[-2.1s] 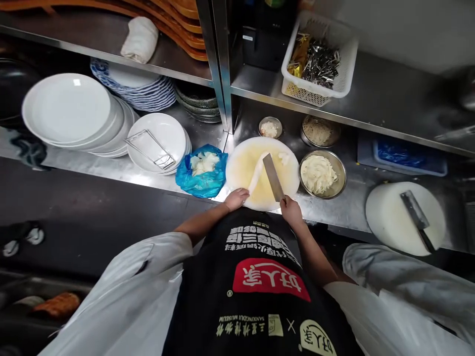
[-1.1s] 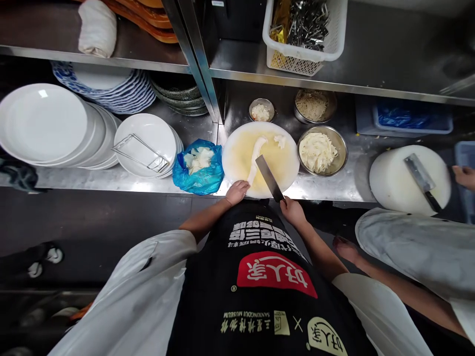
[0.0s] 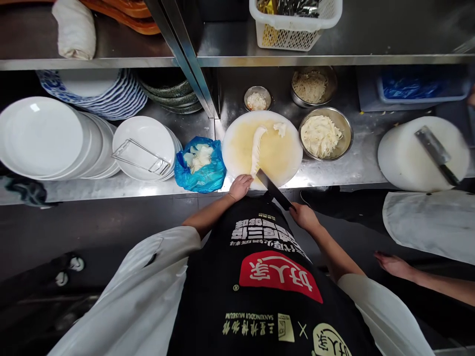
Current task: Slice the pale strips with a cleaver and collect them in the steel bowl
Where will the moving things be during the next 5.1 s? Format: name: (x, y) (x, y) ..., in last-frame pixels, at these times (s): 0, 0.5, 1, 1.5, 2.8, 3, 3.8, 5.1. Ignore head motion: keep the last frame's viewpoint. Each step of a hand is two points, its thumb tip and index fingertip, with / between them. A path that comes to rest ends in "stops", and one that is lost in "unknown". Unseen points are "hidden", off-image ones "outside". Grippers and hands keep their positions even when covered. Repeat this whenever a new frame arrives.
steel cleaver: (275, 191) (273, 180) (269, 169) (282, 162) (271, 132) (274, 139) (281, 165) (315, 156)
left hand: (248, 186)/(255, 180) (249, 184)/(255, 180) (251, 181)/(255, 175) (248, 175)/(251, 174) (247, 167)/(245, 165) (247, 162)/(245, 160) (256, 159)/(257, 157) (283, 129)/(284, 129)
right hand: (290, 208)/(291, 210) (288, 196)/(289, 197) (289, 185)/(289, 187) (297, 181)/(295, 183) (291, 149)/(290, 152) (290, 155)/(288, 157) (292, 180)/(298, 187) (319, 176)/(318, 181)

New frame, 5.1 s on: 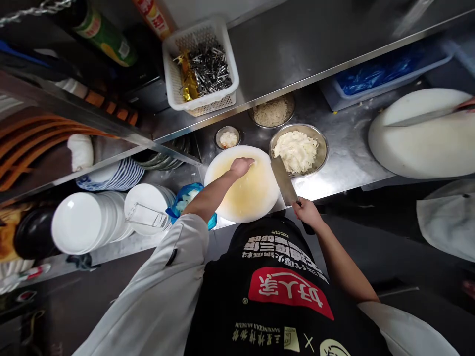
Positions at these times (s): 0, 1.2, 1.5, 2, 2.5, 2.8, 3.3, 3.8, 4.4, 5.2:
steel cleaver: (284, 182) (259, 191) (257, 192) (243, 203) (254, 188) (255, 189) (252, 191) (248, 195) (255, 206) (250, 212)
small pale offcut: (251, 163) (233, 197) (236, 198) (234, 198) (232, 198) (232, 199) (233, 197) (232, 200) stops
left hand: (251, 163)/(252, 162) (234, 205)/(237, 201) (239, 199)/(239, 195) (231, 213)/(235, 205) (233, 213)/(236, 204) (233, 206)/(236, 204) (233, 209)/(238, 203) (233, 210)/(237, 203) (232, 207)/(235, 203) (229, 208)/(233, 205)
right hand: (292, 202)/(294, 207) (273, 202)/(279, 207) (271, 204)/(276, 210) (261, 207)/(261, 208) (268, 196)/(273, 199) (269, 202)/(274, 205) (266, 197)/(271, 200) (265, 199)/(269, 201) (270, 226)/(273, 224) (262, 233)/(265, 232)

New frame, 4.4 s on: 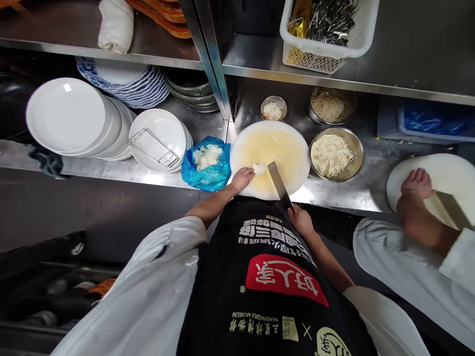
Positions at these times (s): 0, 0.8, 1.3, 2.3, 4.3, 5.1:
steel cleaver: (280, 186) (272, 189) (264, 189) (280, 183) (288, 183) (289, 173)
left hand: (252, 177)/(256, 176) (249, 176)/(254, 176) (247, 177)/(253, 176) (250, 175)/(253, 169) (217, 154)/(215, 153) (207, 157)/(204, 151)
right hand: (289, 209)/(289, 209) (279, 212)/(279, 213) (275, 214)/(275, 215) (285, 206)/(287, 210) (285, 210)/(284, 196) (288, 200)/(291, 188)

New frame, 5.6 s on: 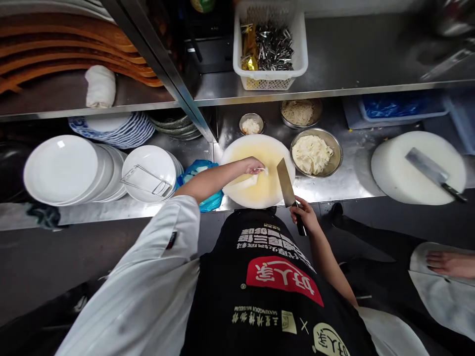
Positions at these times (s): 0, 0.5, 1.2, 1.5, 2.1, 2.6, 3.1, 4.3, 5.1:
steel cleaver: (287, 186) (290, 188) (261, 158) (270, 165) (279, 176) (278, 176) (260, 183) (275, 183) (261, 160)
long pale strip: (249, 180) (260, 162) (252, 169) (249, 173) (260, 144) (248, 166) (248, 165) (250, 165) (245, 174)
left hand: (267, 165)/(265, 163) (249, 172)/(247, 165) (240, 186)/(239, 188) (241, 179)/(238, 182) (259, 146)/(257, 145) (241, 186)/(238, 182) (233, 194)/(234, 194) (235, 191)/(238, 190) (234, 198)/(236, 199)
right hand: (293, 208)/(293, 196) (295, 211)/(293, 208) (275, 172)/(275, 171) (284, 179)/(282, 177) (294, 193)/(291, 187) (292, 194)/(291, 188) (276, 194)/(279, 199) (289, 195)/(289, 199) (274, 168)/(278, 170)

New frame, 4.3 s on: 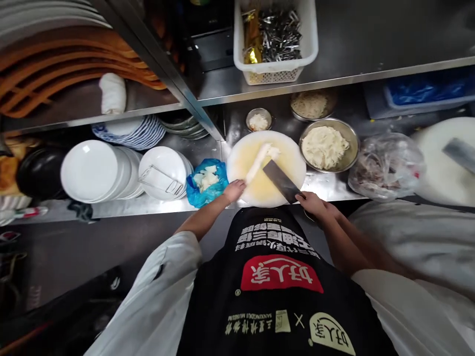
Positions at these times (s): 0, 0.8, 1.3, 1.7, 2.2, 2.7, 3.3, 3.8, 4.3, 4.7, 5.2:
steel cleaver: (282, 182) (268, 158) (264, 169) (277, 148) (268, 158) (282, 145) (281, 168) (283, 170) (283, 171) (283, 172) (256, 157)
long pale strip: (257, 163) (252, 173) (251, 175) (256, 166) (252, 172) (256, 166) (252, 167) (246, 142) (250, 143) (255, 165) (255, 171)
left hand: (242, 190)/(245, 188) (241, 197)/(243, 198) (241, 196)/(244, 197) (241, 195)/(244, 197) (241, 195)/(244, 197) (241, 195)/(244, 197) (229, 171)/(228, 172) (239, 126)/(236, 121) (255, 147)/(256, 143) (261, 190)/(266, 189) (260, 194)/(263, 193)
right hand: (297, 195)/(297, 199) (282, 166)/(286, 168) (278, 175)/(282, 179) (289, 157)/(293, 159) (282, 167)/(285, 171) (293, 158)/(296, 161) (294, 179)/(296, 184) (293, 183)/(295, 188) (294, 185)/(295, 189) (295, 188)/(295, 191) (270, 168)/(270, 168)

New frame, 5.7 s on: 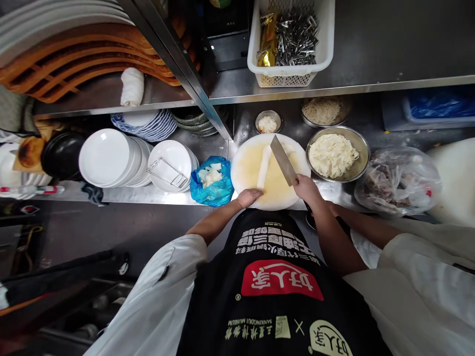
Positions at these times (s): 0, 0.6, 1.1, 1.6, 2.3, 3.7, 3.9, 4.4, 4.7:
steel cleaver: (284, 161) (280, 158) (279, 163) (280, 166) (278, 184) (277, 207) (276, 211) (273, 202) (271, 193)
right hand: (295, 180)/(294, 182) (289, 181)/(289, 176) (292, 184)/(291, 183) (292, 189)/(291, 188) (292, 204)/(291, 204) (302, 215)/(302, 213) (302, 218)/(299, 214) (287, 219)/(289, 216) (288, 210)/(288, 210)

